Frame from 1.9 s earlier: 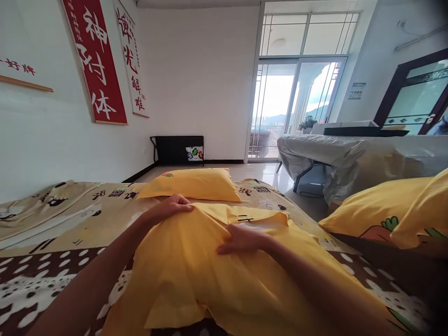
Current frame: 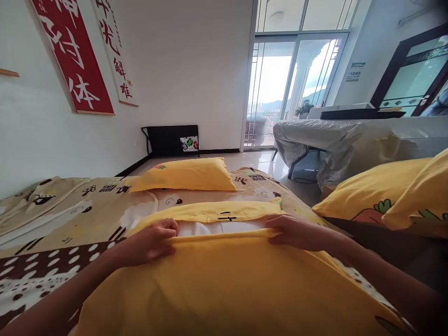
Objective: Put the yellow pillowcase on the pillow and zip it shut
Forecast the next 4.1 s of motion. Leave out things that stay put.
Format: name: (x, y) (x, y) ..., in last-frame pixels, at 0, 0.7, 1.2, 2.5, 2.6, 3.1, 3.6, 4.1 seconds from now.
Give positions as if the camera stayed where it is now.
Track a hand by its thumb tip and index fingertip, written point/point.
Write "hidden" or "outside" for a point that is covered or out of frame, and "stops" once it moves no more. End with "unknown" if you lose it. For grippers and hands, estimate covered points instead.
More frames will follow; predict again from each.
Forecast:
pillow in yellow pillowcase: (227, 275) (219, 268) (219, 273) (201, 218) stops
left hand: (177, 252)/(167, 250) (185, 223)/(176, 229) (163, 230)/(146, 233) (149, 231)/(147, 239) (150, 234)/(148, 242) (149, 234)/(148, 241) (149, 236)/(148, 242) (149, 238)/(147, 245)
right hand: (267, 238)/(273, 238) (250, 220)/(258, 229) (259, 213)/(271, 220) (259, 225)/(252, 214) stops

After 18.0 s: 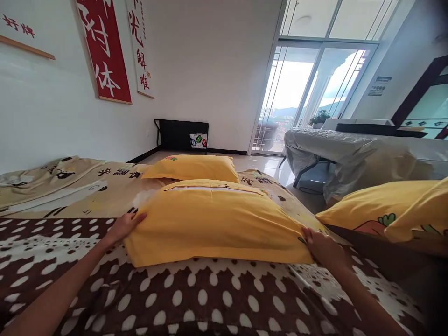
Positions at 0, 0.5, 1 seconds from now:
right hand: (306, 233)/(305, 236) (295, 238)/(292, 232) (224, 229)/(224, 230)

